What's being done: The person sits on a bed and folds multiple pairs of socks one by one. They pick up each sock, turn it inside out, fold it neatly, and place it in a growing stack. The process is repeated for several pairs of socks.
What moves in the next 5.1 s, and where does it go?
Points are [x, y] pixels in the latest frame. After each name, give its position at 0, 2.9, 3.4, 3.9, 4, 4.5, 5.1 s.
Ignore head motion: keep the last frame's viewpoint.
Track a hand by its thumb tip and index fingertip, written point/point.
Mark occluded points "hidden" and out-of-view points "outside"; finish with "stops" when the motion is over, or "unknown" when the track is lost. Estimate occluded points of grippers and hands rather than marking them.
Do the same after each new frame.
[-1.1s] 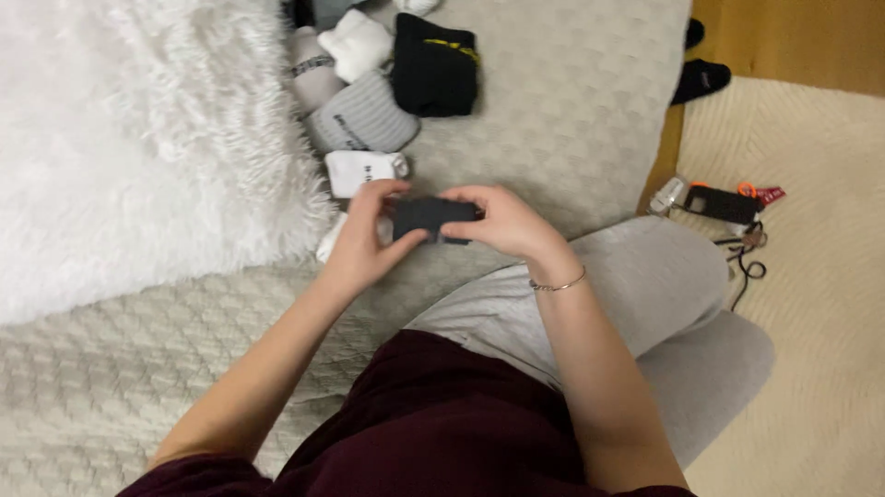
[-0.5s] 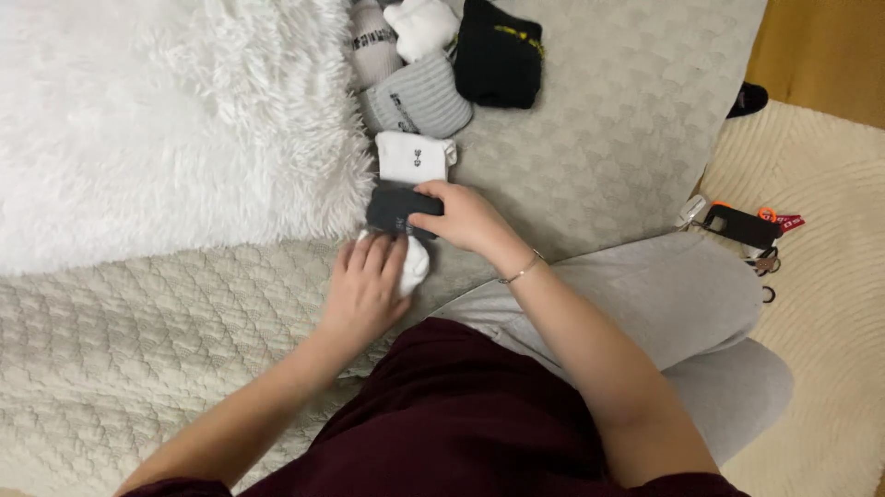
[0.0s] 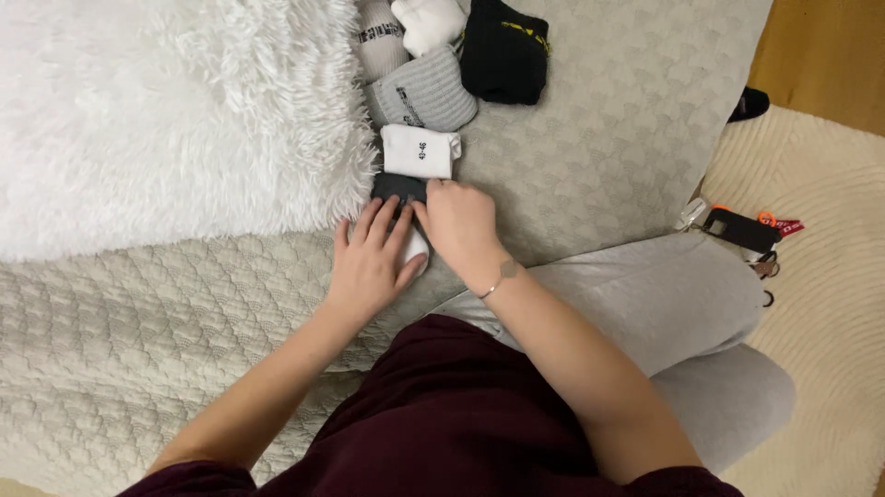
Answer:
black ankle sock: hidden outside outside outside outside outside [605, 49]
black ankle sock: hidden outside outside outside outside outside [593, 59]
left hand: [424, 255]/[410, 208] [647, 333]/[669, 174] [679, 312]/[702, 162] [714, 229]/[739, 49] [694, 155]/[710, 6] outside outside

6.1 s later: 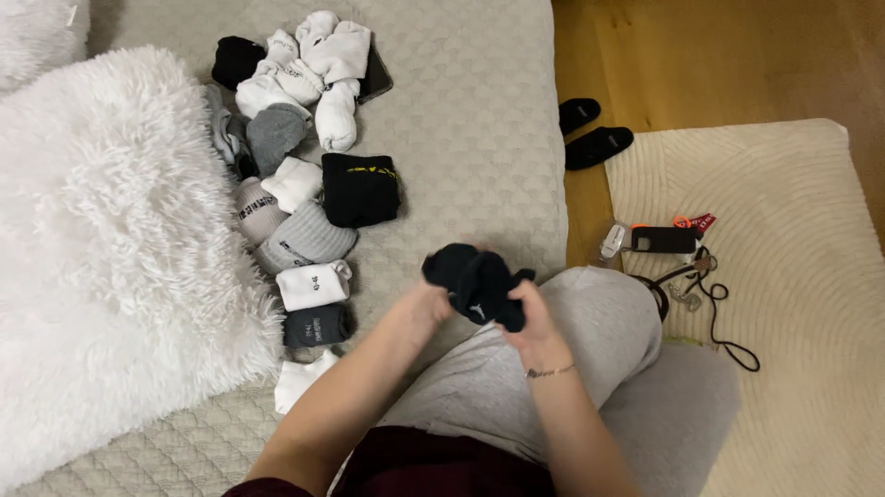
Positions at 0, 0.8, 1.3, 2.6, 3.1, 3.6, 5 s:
black ankle sock: [487, 293] [463, 183] [539, 239] [478, 308] [456, 296] [477, 288] [444, 250]
black ankle sock: [456, 271] [434, 140] stops
left hand: [473, 242]/[486, 239] [468, 234]/[454, 228] [514, 353]/[520, 343] [441, 300]/[446, 260] [428, 266]/[446, 261] [450, 264]/[454, 266] [417, 282]/[397, 268]
right hand: [504, 281]/[503, 285] [480, 181]/[477, 182] [497, 242]/[491, 236] [498, 315]/[486, 284] [490, 312]/[491, 268] [519, 260]/[532, 250] [475, 220]/[492, 207]

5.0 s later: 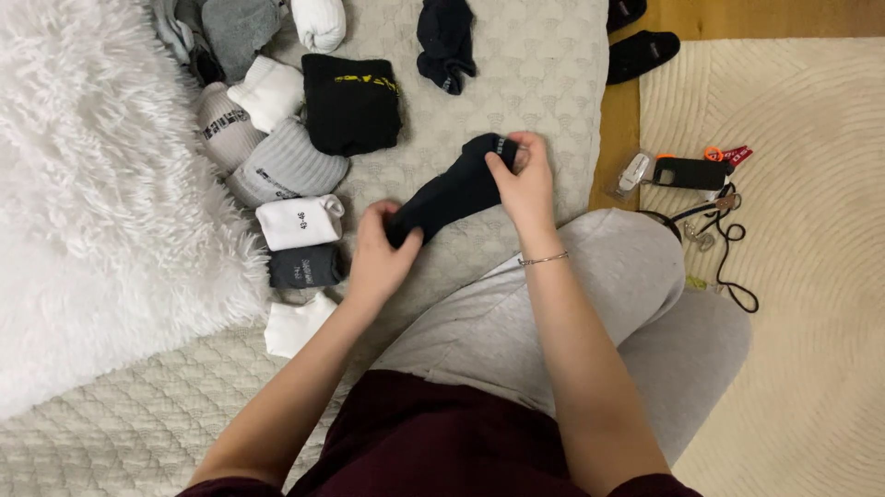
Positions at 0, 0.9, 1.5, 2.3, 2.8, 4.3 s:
black ankle sock: [452, 192] [459, 194] [455, 203] [462, 195] [485, 196] [492, 351]
black ankle sock: [445, 44] [445, 44] [445, 44] [445, 44] [445, 44] [451, 231]
left hand: [419, 228]/[396, 209] [420, 210]/[404, 194] [421, 212]/[410, 199] [442, 177]/[438, 174] [488, 152]/[472, 141] [405, 166]/[424, 149]
right hand: [490, 155]/[512, 139] [509, 141]/[519, 139] [503, 147]/[515, 144] [458, 218]/[448, 201] [499, 171]/[528, 151] [497, 272]/[495, 242]

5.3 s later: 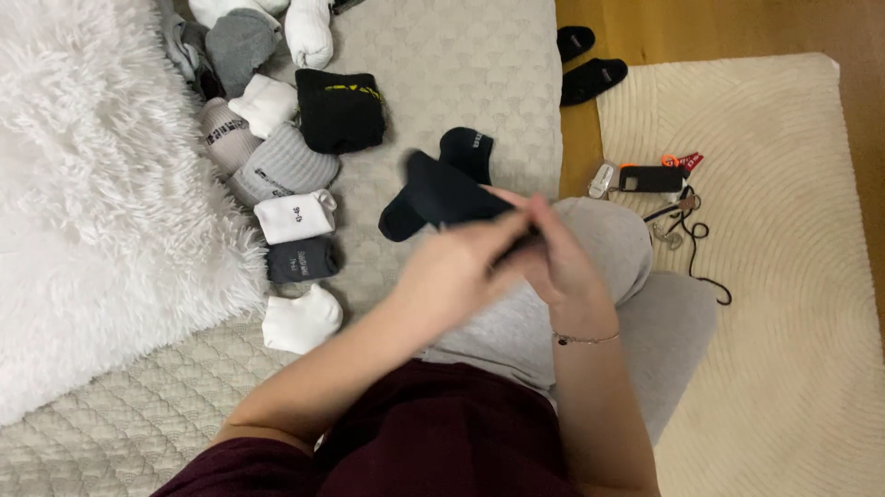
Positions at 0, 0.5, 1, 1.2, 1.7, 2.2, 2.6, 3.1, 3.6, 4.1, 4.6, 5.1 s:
black ankle sock: [460, 200] [487, 252] [489, 209] [504, 204] [508, 198] [533, 230] [491, 210] [516, 222] [557, 247] [544, 233] [520, 242] [489, 238]
left hand: [524, 261]/[526, 213] [480, 246]/[481, 215] [468, 212]/[459, 204] [507, 234]/[499, 220] [503, 219]/[495, 224] [500, 260]/[500, 235] [489, 221]/[485, 216] [522, 289]/[517, 282] [549, 358]/[544, 349] [561, 354]/[551, 344] [465, 173]/[469, 163] [421, 140]/[425, 161]
right hand: [540, 198]/[492, 193] [513, 263]/[502, 215] [519, 221]/[517, 208] [518, 218]/[515, 208] [514, 228]/[537, 194] [483, 285]/[482, 260] [495, 239]/[490, 234] [494, 249]/[493, 254] [508, 251]/[506, 251] [513, 264]/[509, 261] [516, 272]/[508, 267] [488, 280]/[474, 271]

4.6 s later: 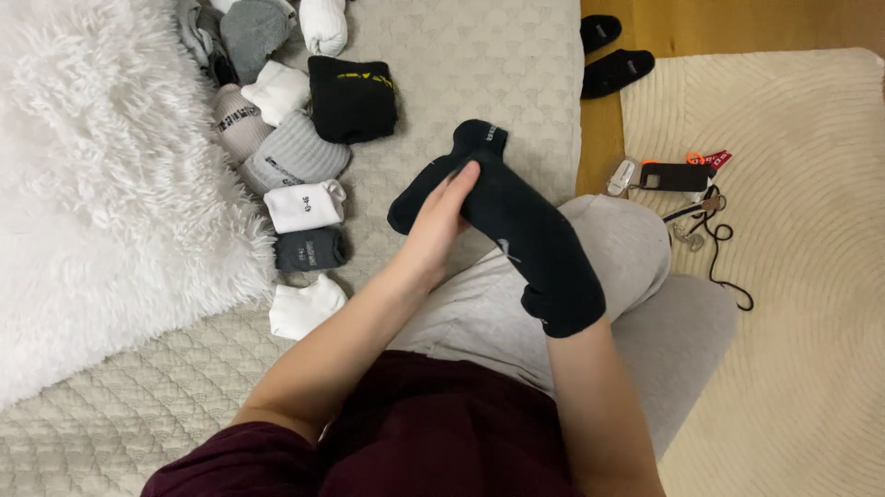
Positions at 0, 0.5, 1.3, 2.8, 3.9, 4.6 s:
black ankle sock: [532, 242] [500, 236] [417, 230] [493, 226] [523, 229] [554, 231]
left hand: [477, 172]/[482, 160] [433, 135]/[437, 157] [335, 112]/[346, 121] [472, 181]/[488, 175] [493, 190]/[497, 186] [521, 275]/[529, 250]
right hand: [527, 272]/[520, 266] [497, 281]/[484, 270] [483, 313]/[477, 301] [503, 261]/[511, 264] [553, 212]/[549, 210] [623, 201]/[610, 183]

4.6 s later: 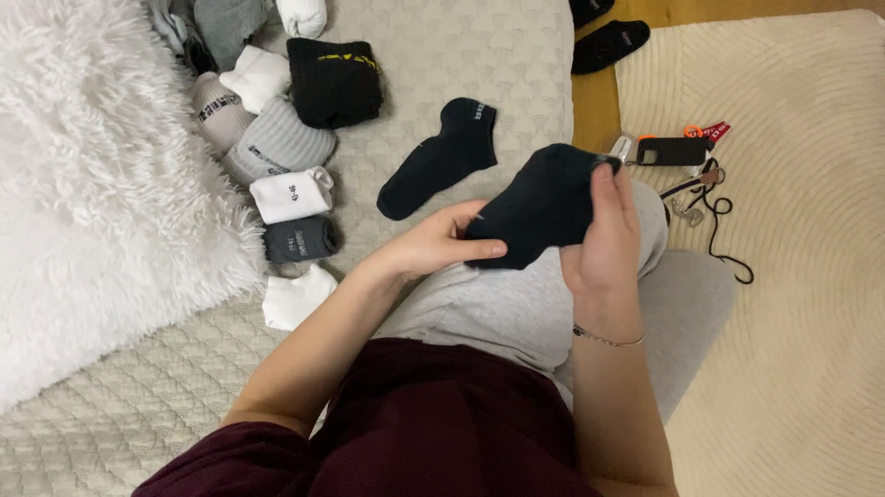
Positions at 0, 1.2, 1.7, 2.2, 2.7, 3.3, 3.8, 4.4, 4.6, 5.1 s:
black ankle sock: [438, 160] [438, 160] [438, 160] [438, 160] [438, 160] [438, 160] [398, 45] [401, 43] [411, 64] [428, 75]
black ankle sock: [541, 204] [557, 217] [564, 200] [432, 170] [435, 162] [443, 154] [442, 152] [447, 143] [448, 152] [454, 147]
left hand: [509, 250]/[516, 225] [462, 221]/[453, 209] [454, 219]/[468, 199] [386, 193]/[384, 199] [398, 197]/[388, 189] [435, 137]/[419, 148] [427, 139]/[418, 136] [433, 143]/[415, 130] [458, 110]/[440, 116] [472, 105]/[466, 86]
right hand: [609, 168]/[595, 150] [656, 199]/[663, 198] [652, 188]/[662, 178] [483, 137]/[505, 109] [480, 131]/[491, 106] [462, 99]/[474, 98] [463, 96]/[477, 96] [471, 97]/[489, 83] [473, 119]/[497, 115] [478, 123]/[487, 114]

